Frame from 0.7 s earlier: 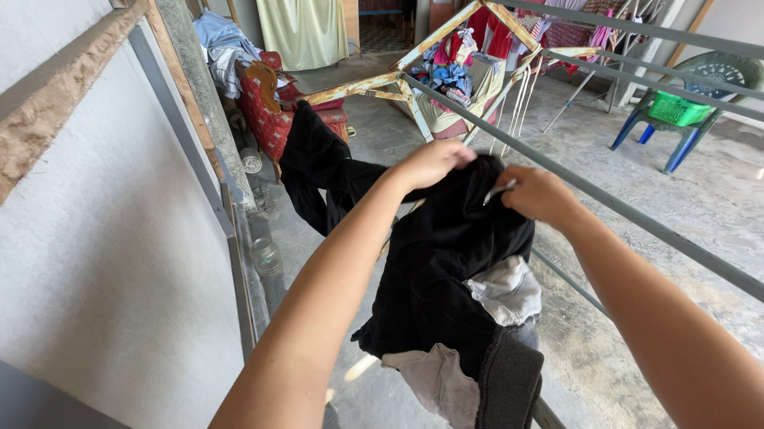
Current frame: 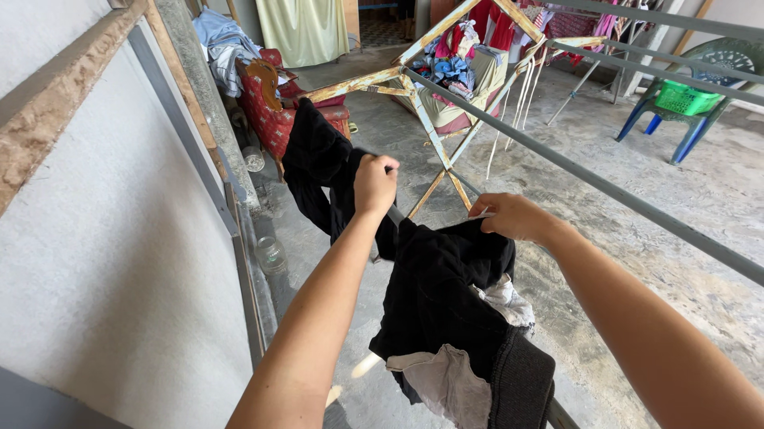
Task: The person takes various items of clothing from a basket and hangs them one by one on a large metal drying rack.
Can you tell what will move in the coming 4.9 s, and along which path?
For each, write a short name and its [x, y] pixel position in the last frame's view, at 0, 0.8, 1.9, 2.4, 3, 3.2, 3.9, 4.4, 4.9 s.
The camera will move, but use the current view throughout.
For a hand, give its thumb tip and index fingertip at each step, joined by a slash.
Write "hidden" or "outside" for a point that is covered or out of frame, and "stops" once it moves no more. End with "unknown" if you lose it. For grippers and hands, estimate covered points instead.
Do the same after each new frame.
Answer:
black pants with grey waistband: [451, 310] [450, 308] [415, 286] [420, 297] [403, 269] [402, 253] [395, 229] [402, 223] [398, 222]
left hand: [395, 170]/[396, 166] [411, 217]/[415, 233] [382, 188]/[387, 184] [373, 199]/[382, 204] [395, 174]/[388, 185] [390, 170]/[389, 171] [375, 152]/[372, 155] [371, 138]/[370, 146] [365, 137]/[366, 136]
right hand: [483, 231]/[473, 216] [468, 218]/[462, 204] [450, 286]/[475, 281] [432, 265]/[463, 271] [430, 270]/[461, 263] [434, 254]/[459, 255] [430, 219]/[451, 224] [435, 216]/[452, 220] [436, 204]/[445, 203]

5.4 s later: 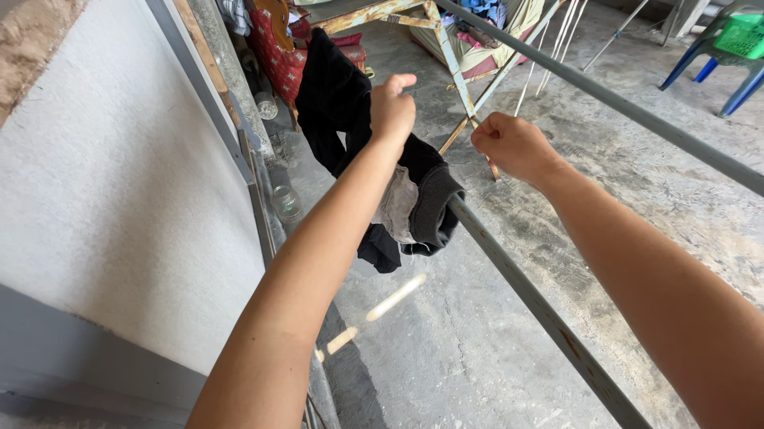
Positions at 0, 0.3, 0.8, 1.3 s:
left hand: [402, 101]/[412, 80] [444, 113]/[456, 95] [570, 149]/[563, 124] [707, 208]/[687, 171]
right hand: [473, 138]/[479, 143] [508, 142]/[515, 148] [612, 168]/[615, 152] [747, 228]/[747, 209]

